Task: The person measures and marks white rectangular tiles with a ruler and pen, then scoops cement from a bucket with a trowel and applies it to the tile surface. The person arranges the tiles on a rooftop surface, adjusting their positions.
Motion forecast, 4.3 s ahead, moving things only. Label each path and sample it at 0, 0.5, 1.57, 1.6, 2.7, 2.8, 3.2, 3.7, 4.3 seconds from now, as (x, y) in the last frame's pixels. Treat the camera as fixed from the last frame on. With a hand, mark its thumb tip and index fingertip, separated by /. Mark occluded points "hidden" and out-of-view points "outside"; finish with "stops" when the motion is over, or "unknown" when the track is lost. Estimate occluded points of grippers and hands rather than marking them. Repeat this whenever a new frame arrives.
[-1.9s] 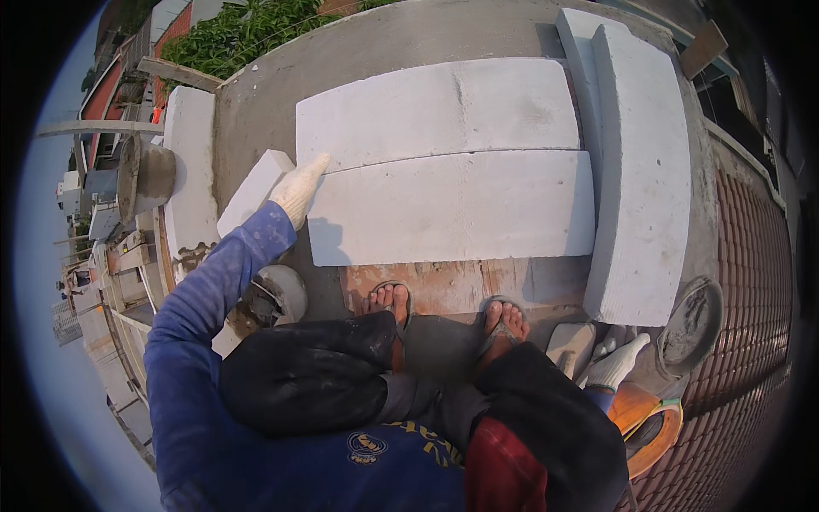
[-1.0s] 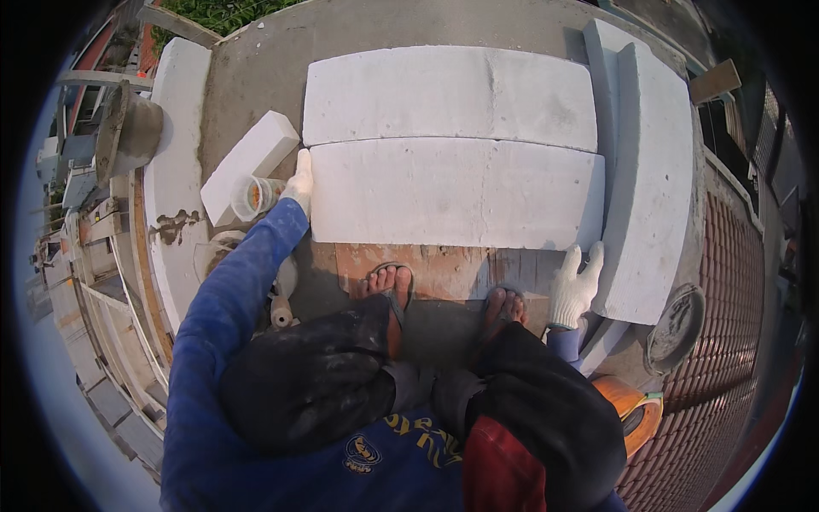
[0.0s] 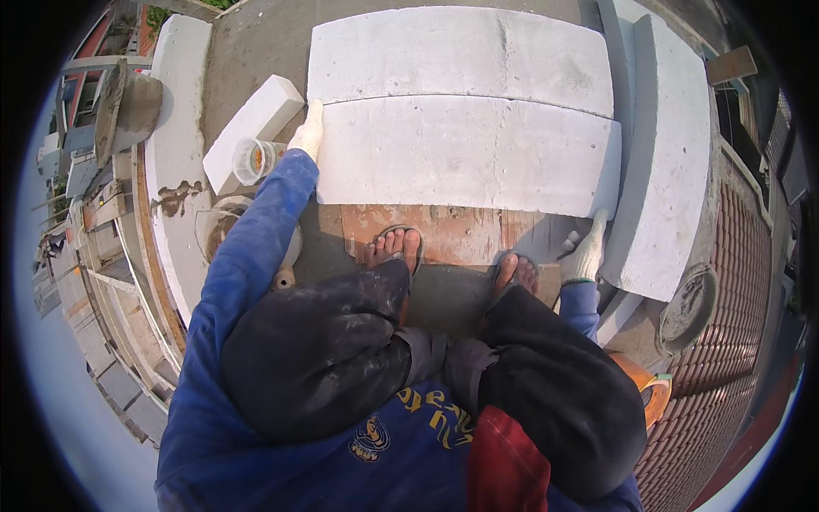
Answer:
white rectangular block: (470, 154) (477, 153) (471, 173) (472, 174) (454, 131) (454, 117) (457, 133) (457, 141) (454, 172)
black pen: hidden hidden hidden hidden (657, 172) (659, 173) (646, 193) (684, 201) hidden
left hand: (315, 101)/(329, 122) (324, 98)/(336, 113) (323, 126)/(349, 133) (324, 126)/(350, 132) (250, 99)/(268, 93) (239, 96)/(256, 84) (265, 122)/(276, 111) (265, 133)/(271, 128) (265, 160)/(290, 159)
right hand: (603, 211)/(587, 217) (604, 216)/(587, 222) (610, 162)/(628, 161) (611, 161)/(630, 160) (648, 158)/(635, 156) (652, 156)/(637, 154) (640, 177)/(631, 174) (680, 178)/(675, 167) (636, 188)/(638, 178)

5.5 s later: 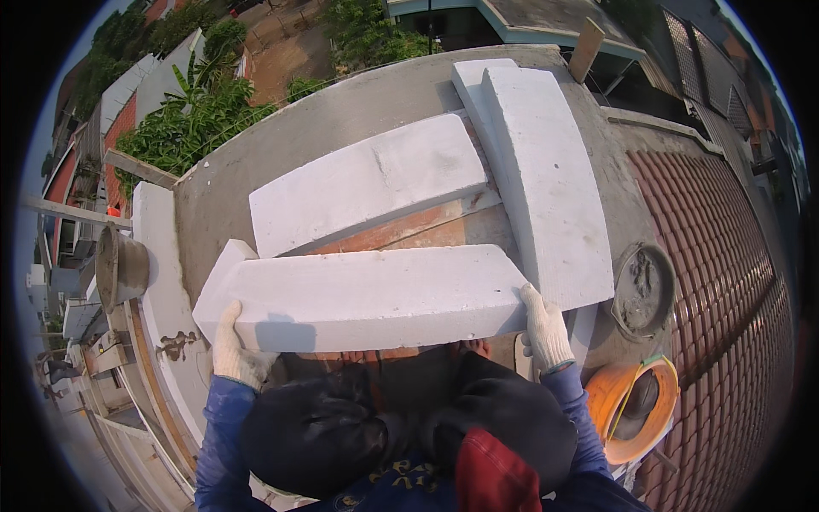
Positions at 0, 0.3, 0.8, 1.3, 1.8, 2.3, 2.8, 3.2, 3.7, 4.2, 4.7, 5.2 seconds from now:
white rectangular block: (379, 297) (363, 283) (419, 215) (515, 210) (534, 223) (542, 217) (535, 209) (528, 204) (515, 213) (524, 209) (513, 189) (511, 181)
left hand: (237, 298)/(252, 296) (200, 247)/(208, 238) (172, 113)/(189, 115) (420, 69)/(399, 71) (467, 101)/(462, 102) (486, 100)/(486, 108) (490, 156)/(485, 160) (487, 147)/(481, 156) (461, 150)/(452, 152) (466, 140)/(452, 141) (465, 145)/(456, 152) (456, 149)/(451, 153)
right hand: (528, 286)/(516, 302) (510, 332)/(495, 346) (531, 350)/(512, 353) (547, 395)/(538, 389) (533, 395)/(532, 383) (533, 357)/(522, 366) (542, 344)/(542, 338) (571, 328)/(565, 316) (556, 336)/(557, 313) (566, 325)/(576, 307) (559, 325)/(571, 301) (561, 330)/(568, 307)

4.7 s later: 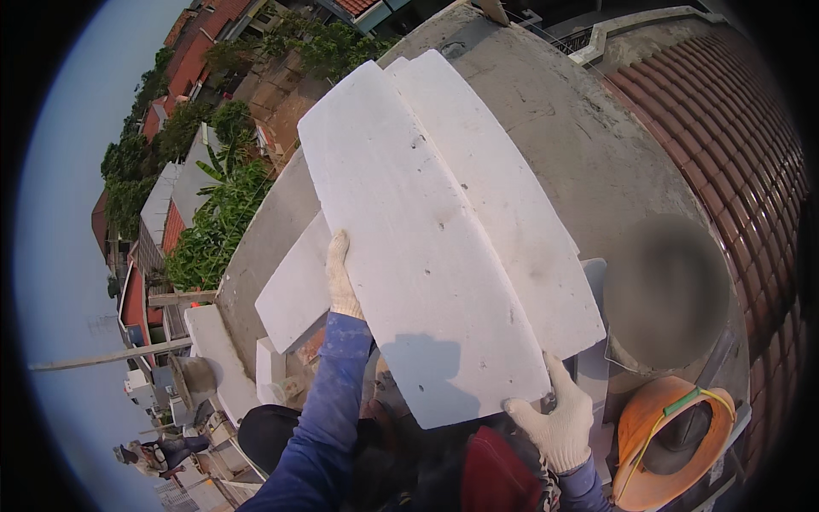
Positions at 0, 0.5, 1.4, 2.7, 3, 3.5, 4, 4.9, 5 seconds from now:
black pen: hidden hidden hidden (551, 98) (414, 55) (407, 56) (421, 69) (493, 193) (498, 205)
right hand: (508, 403)/(547, 352) (513, 407)/(545, 359) (496, 409)/(542, 352) (505, 73)/(499, 88) (402, 56)/(403, 57) (392, 63)/(394, 61) (407, 81)/(416, 77) (478, 198)/(481, 190) (482, 210)/(484, 200)

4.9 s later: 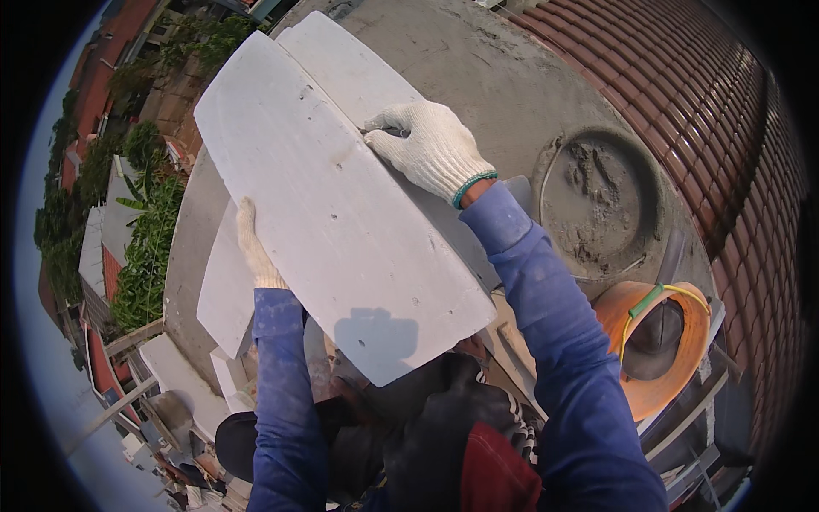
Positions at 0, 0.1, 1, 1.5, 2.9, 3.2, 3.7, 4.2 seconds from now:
white rectangular block: (330, 211) (330, 213) (344, 216) (346, 218) (238, 310) (228, 312) (227, 300) (245, 305)
black pen: (390, 131) (397, 141) (505, 274) (572, 316) (301, 289) (288, 294) (288, 287) (364, 304)
left hand: (247, 199)/(266, 182) (247, 200)/(266, 182) (242, 198)/(259, 181) (247, 200)/(265, 184) (213, 297)/(237, 281) (209, 301)/(228, 284) stops
right hand: (375, 138)/(378, 132) (380, 148)/(383, 141) (487, 280)/(486, 265) (543, 310)/(544, 312) (276, 309)/(292, 281) (266, 311)/(280, 285) (269, 299)/(287, 280) (342, 308)/(354, 294)

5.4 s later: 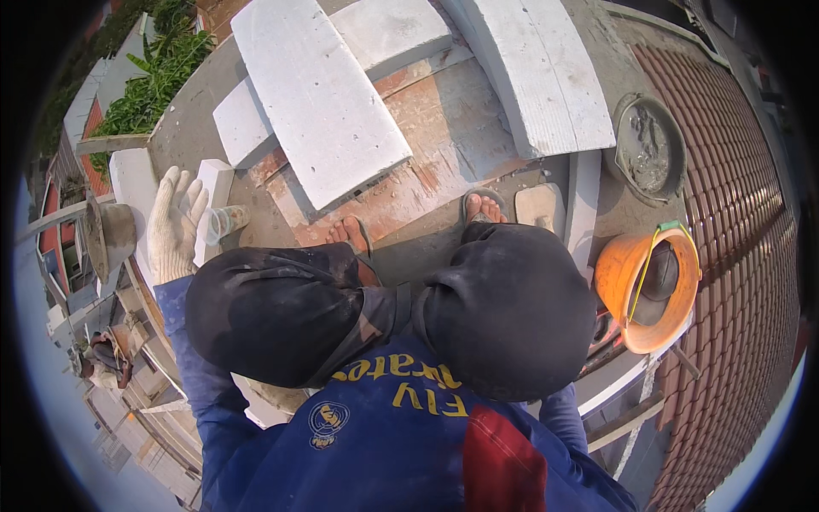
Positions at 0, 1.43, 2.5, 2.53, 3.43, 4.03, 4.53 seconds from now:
black pen: hidden hidden (441, 165) (455, 154) (456, 140) (384, 149) (392, 151)
black and yellow tape measure: hidden (289, 344) (319, 235) (313, 233) (317, 224) stops
left hand: (166, 179)/(177, 172) (272, 325)/(286, 310) (335, 239)/(333, 222) (328, 237)/(327, 223) (319, 217)/(319, 220) (318, 211)/(319, 213) (318, 211)/(319, 210)
right hand: (532, 300)/(536, 299) (479, 148)/(479, 141) (414, 192)/(414, 160) (423, 183)/(424, 154) (432, 137)/(434, 136) (365, 155)/(366, 160) (374, 166)/(373, 168)

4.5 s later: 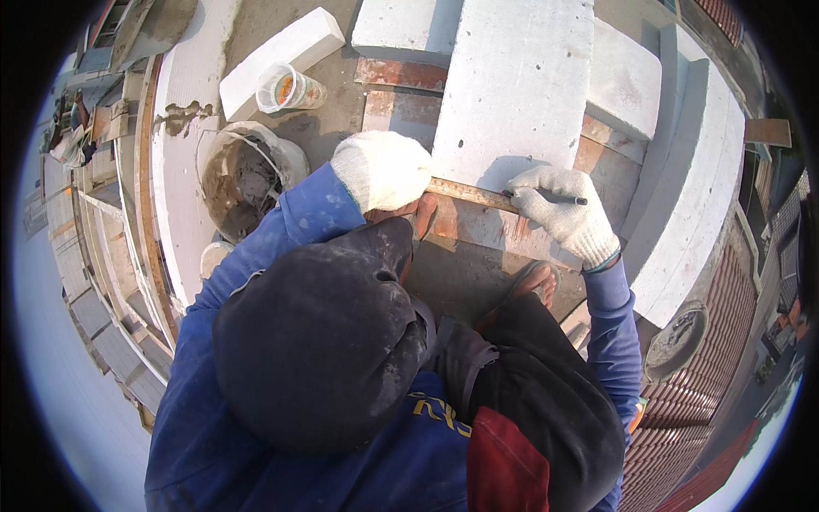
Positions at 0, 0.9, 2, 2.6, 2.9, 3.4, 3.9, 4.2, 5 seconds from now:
white rectangular block: (520, 70) (520, 70) (513, 75) (518, 95) (515, 89) (516, 86) (530, 73) stops
black pen: (548, 197) (546, 196) hidden hidden hidden (549, 227) (667, 162) outside outside
black and yellow tape measure: (413, 179) (415, 180) (397, 133) (414, 207) (405, 137) outside outside outside outside
left hand: (422, 175)/(419, 170) (422, 175)/(417, 171) (415, 121)/(429, 110) (429, 197)/(446, 190) (418, 132)/(429, 128) outside outside outside outside
right hand: (521, 194)/(515, 190) (522, 192)/(514, 187) (569, 143)/(589, 138) (535, 218)/(560, 200) (530, 217)/(551, 200) (522, 220)/(549, 204) (652, 142)/(647, 124) outside outside

